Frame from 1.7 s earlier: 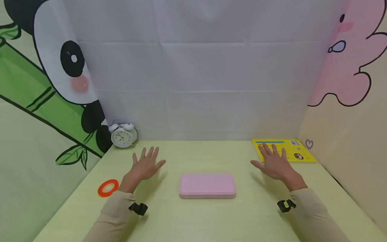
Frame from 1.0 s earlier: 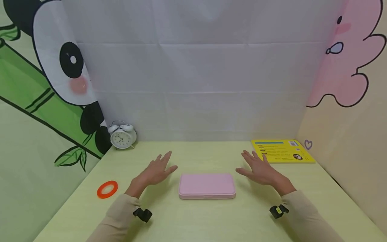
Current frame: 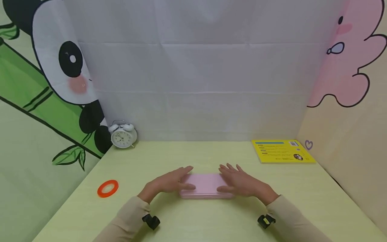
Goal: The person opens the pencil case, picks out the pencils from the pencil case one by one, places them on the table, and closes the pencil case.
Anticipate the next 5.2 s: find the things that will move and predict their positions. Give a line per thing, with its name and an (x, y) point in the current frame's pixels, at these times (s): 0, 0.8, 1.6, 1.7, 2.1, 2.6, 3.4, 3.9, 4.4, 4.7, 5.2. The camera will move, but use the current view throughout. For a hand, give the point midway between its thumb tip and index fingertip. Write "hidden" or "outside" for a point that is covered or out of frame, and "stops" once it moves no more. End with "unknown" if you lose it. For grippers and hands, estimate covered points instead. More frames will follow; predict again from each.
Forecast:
left hand: (189, 176) (193, 186) (191, 183) (191, 184) (192, 184) (191, 184) (191, 184) (189, 182) (186, 179) stops
right hand: (213, 178) (210, 184) (211, 184) (211, 184) (212, 184) (211, 184) (212, 183) (213, 179) (215, 173) (217, 167) (220, 171)

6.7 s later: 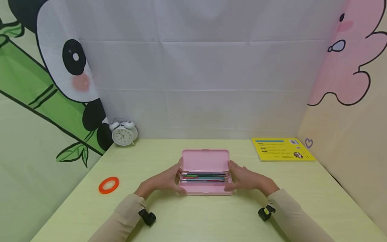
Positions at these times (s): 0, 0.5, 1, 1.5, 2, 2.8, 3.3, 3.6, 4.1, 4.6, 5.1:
dark blue pencil: hidden hidden hidden hidden hidden hidden hidden (208, 172) (216, 170) (235, 168) (258, 169)
right hand: (219, 172) (220, 177) (221, 179) (220, 179) (221, 172) (203, 174) (202, 173) (199, 174) (206, 172) (230, 168) (253, 170)

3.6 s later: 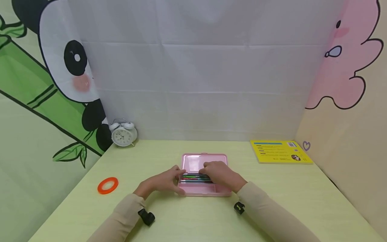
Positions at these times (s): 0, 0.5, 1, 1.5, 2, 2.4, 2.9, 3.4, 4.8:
dark blue pencil: (207, 173) (214, 170) (233, 165) (257, 169) (260, 176) (258, 177) (258, 176) (262, 176) (262, 176)
right hand: (198, 175) (205, 173) (228, 169) (252, 171) (253, 176) (251, 176) (252, 176) (250, 174) (199, 178)

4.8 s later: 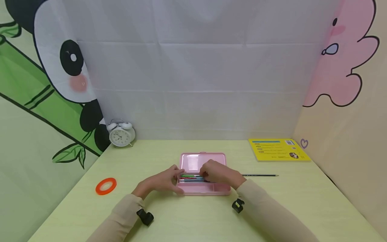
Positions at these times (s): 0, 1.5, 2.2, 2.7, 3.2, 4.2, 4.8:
teal pencil: hidden (203, 177) (228, 175) (243, 175) (251, 176) (255, 178) (255, 178)
right hand: (197, 178) (198, 176) (220, 177) (236, 176) (245, 177) (249, 176) (249, 176)

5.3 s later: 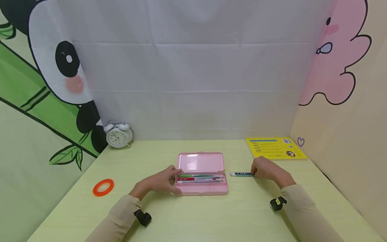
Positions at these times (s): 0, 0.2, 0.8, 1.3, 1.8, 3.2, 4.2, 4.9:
right hand: (246, 175) (246, 175) (245, 174) (245, 174) (245, 173) (198, 180) (193, 181) (193, 181)

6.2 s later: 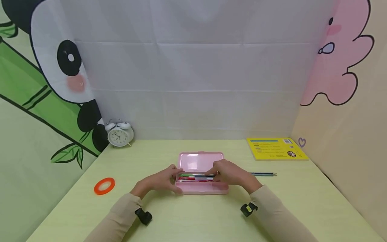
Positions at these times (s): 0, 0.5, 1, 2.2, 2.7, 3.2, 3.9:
dark blue pencil: (214, 175) (233, 173) (246, 170) (253, 172) (254, 174) (254, 178) (254, 181)
right hand: (204, 177) (224, 174) (237, 171) (246, 172) (246, 176) (246, 178) (247, 180)

